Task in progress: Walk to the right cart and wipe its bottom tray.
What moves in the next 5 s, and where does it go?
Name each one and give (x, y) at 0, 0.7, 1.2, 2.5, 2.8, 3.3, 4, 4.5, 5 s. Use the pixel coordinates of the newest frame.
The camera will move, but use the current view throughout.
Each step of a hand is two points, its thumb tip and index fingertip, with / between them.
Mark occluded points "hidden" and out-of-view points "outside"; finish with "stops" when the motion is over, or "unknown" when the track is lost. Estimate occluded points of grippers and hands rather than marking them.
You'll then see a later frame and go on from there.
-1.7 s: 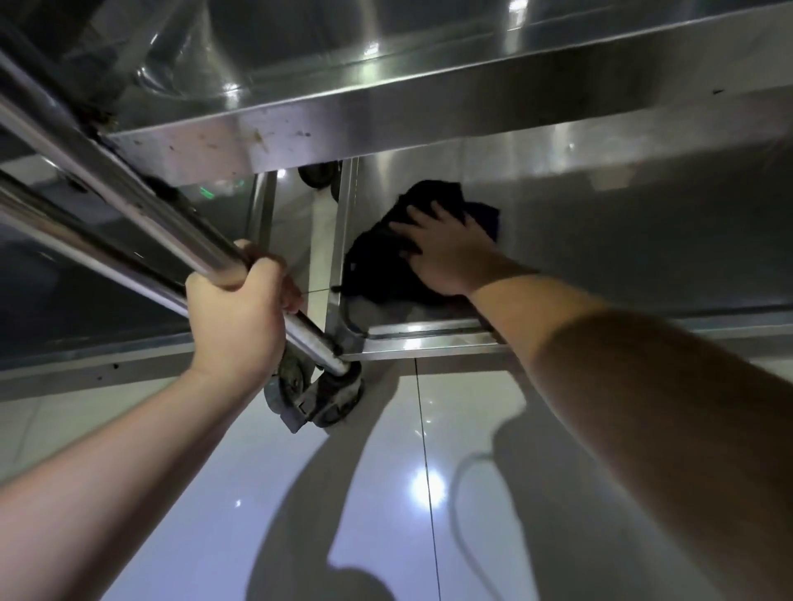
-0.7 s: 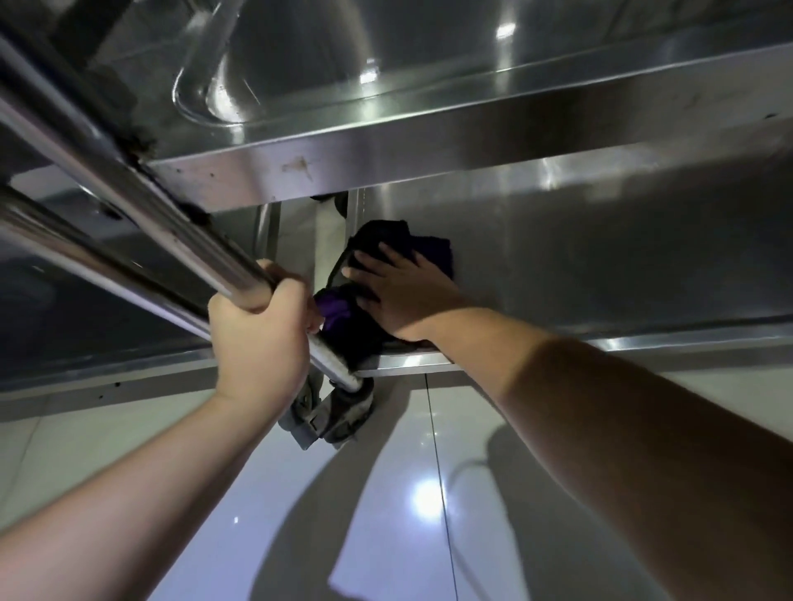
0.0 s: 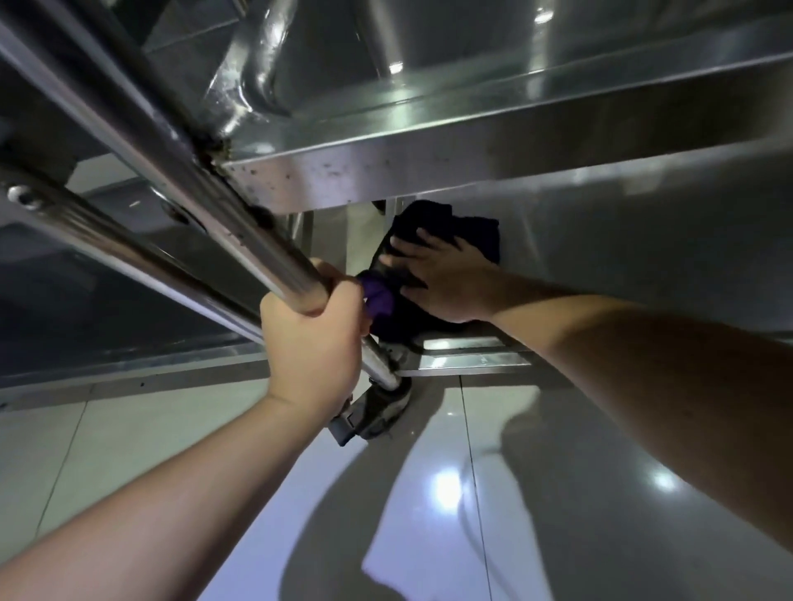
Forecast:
purple and grey cleaning cloth: (421, 264) (791, 322) outside outside outside (778, 286) outside outside outside
left hand: (348, 292)/(334, 316) (348, 290)/(366, 295) (410, 384)/(364, 391) (720, 280)/(675, 261) (733, 281)/(680, 257) (702, 282)/(670, 264) (733, 293)/(674, 273) (722, 298)/(672, 269) (712, 305)/(675, 273)
right hand: (398, 288)/(379, 256) (782, 344)/(737, 294) outside/(767, 289) outside outside (763, 308)/(720, 260) outside outside/(779, 146) outside

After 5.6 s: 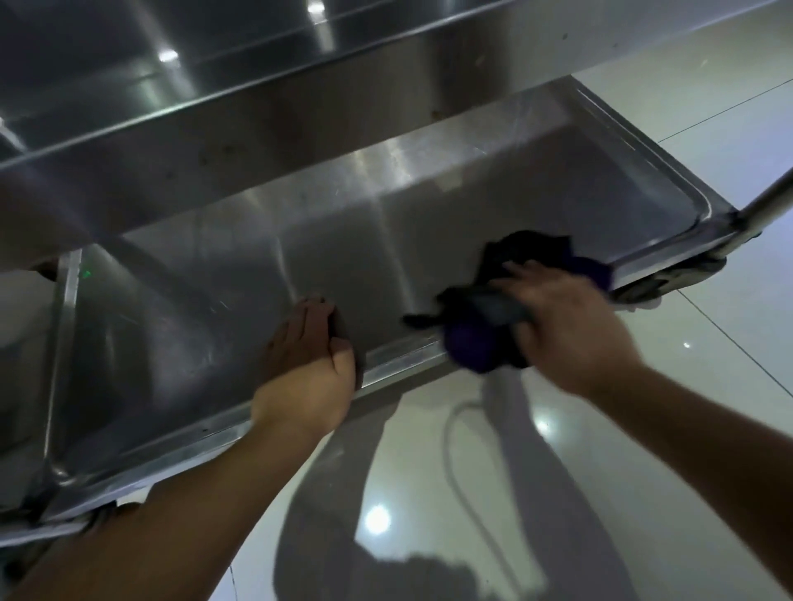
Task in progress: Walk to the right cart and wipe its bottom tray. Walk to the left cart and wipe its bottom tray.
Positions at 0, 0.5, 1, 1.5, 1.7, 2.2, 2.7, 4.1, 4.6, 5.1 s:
purple and grey cleaning cloth: (508, 301) (489, 320) (288, 409) (241, 531) outside hidden hidden hidden hidden hidden
left hand: (334, 340)/(327, 310) (329, 346)/(324, 316) (156, 432)/(163, 437) (91, 481)/(95, 487) outside/(47, 551) unknown
right hand: (520, 328)/(497, 291) (493, 345)/(471, 303) (296, 429)/(255, 410) (232, 488)/(245, 481) (273, 544)/(310, 581) unknown

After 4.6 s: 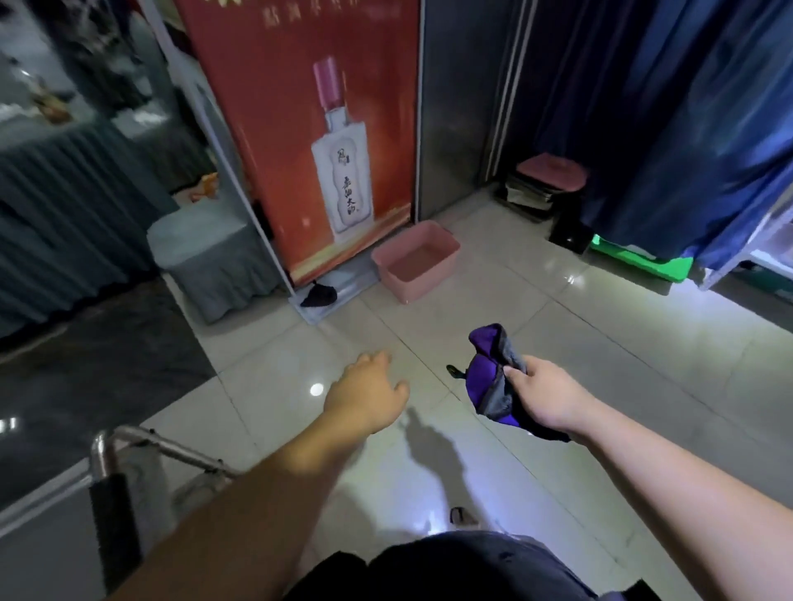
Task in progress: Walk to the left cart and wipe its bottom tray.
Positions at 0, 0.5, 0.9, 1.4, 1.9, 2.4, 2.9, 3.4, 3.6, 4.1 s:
purple and grey cleaning cloth: (499, 382) (349, 263) (262, 217) (146, 196) (8, 251) outside outside outside (10, 425) (105, 476)
left hand: (400, 378)/(386, 354) (291, 293)/(273, 291) (206, 249)/(193, 254) (113, 238)/(101, 253) outside outside outside (71, 371)/(97, 382) (82, 387)/(106, 394) (161, 444)/(179, 447)
right hand: (509, 367)/(512, 388) (351, 251)/(350, 263) (261, 205)/(259, 214) (140, 187)/(147, 193) outside/(5, 249) outside outside outside outside/(9, 427) (101, 484)/(104, 477)

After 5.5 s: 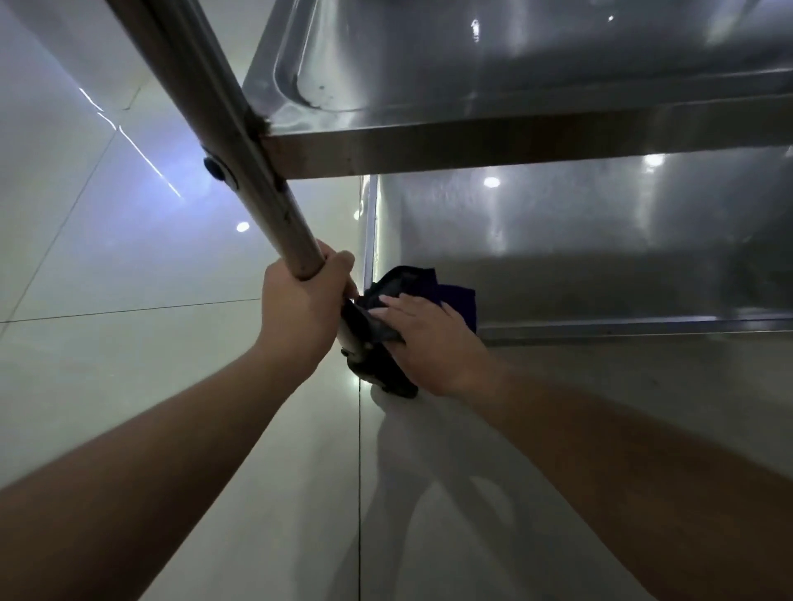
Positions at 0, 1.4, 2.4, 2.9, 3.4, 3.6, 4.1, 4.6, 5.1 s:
purple and grey cleaning cloth: (413, 310) (573, 260) (683, 271) (427, 245) (617, 220) (415, 260) (558, 190) (400, 287) (533, 298)
right hand: (387, 329)/(368, 315) (544, 267)/(549, 235) (648, 283)/(655, 246) (428, 271)/(397, 235) (593, 239)/(593, 200) (411, 284)/(381, 252) (545, 190)/(547, 169) (388, 318)/(355, 285) (538, 329)/(502, 294)

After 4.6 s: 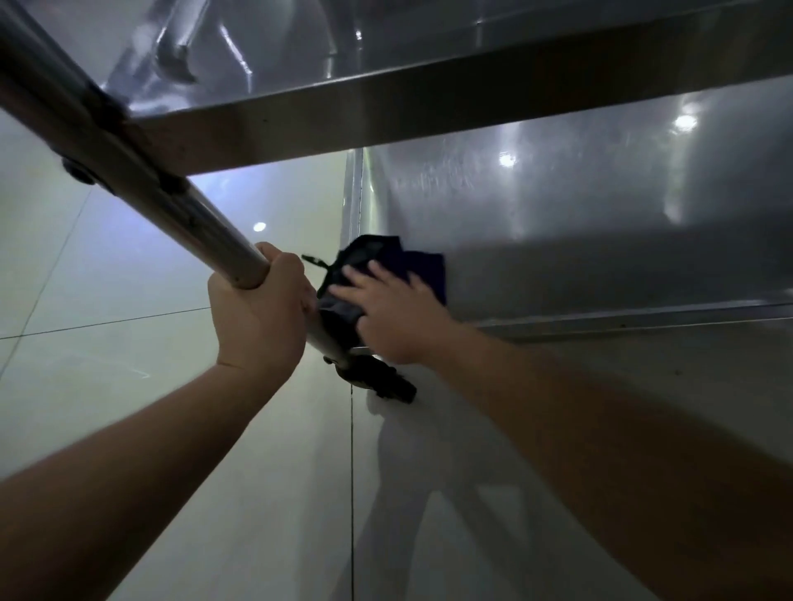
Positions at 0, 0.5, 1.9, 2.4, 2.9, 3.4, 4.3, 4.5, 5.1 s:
purple and grey cleaning cloth: (378, 285) (525, 290) (754, 269) outside outside outside (659, 150) outside (769, 239)
left hand: (293, 272)/(296, 288) (290, 277)/(301, 295) (609, 269)/(589, 235) (601, 274)/(575, 238) (610, 273)/(576, 235) (601, 272)/(576, 238) (601, 278)/(570, 233) (603, 279)/(567, 236) (602, 285)/(566, 242)
right hand: (365, 321)/(330, 286) (531, 325)/(489, 287) (732, 298)/(706, 256) outside outside outside (654, 172)/(630, 139) outside (779, 265)/(725, 221)

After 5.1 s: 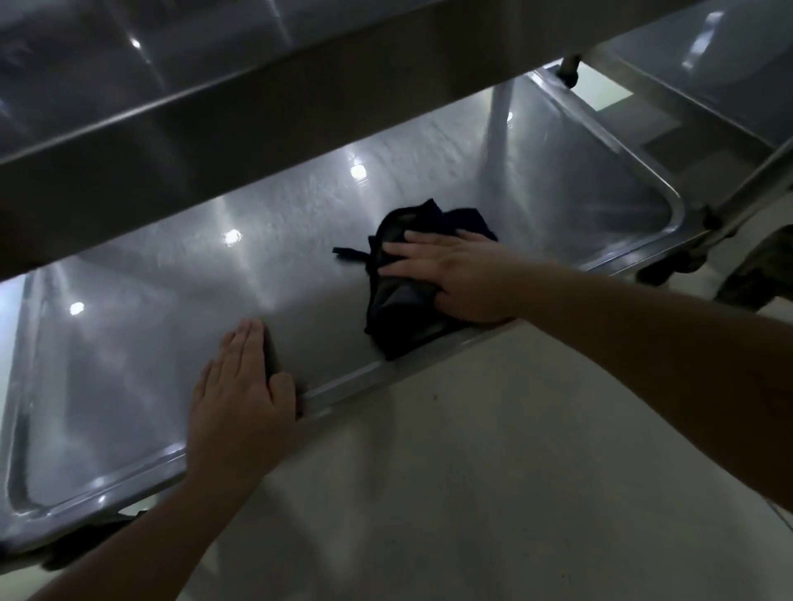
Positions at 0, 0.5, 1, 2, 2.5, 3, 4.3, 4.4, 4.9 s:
purple and grey cleaning cloth: (421, 275) (580, 145) (413, 348) (393, 354) (378, 277) (203, 440) hidden hidden hidden
left hand: (276, 374)/(255, 328) (274, 371)/(251, 329) (273, 372)/(250, 328) (273, 358)/(245, 330) (82, 579)/(114, 500) (72, 572)/(89, 509) unknown
right hand: (435, 297)/(386, 268) (574, 163)/(561, 126) (421, 392)/(383, 353) (397, 376)/(361, 348) (366, 301)/(360, 253) (190, 497)/(173, 450) unknown

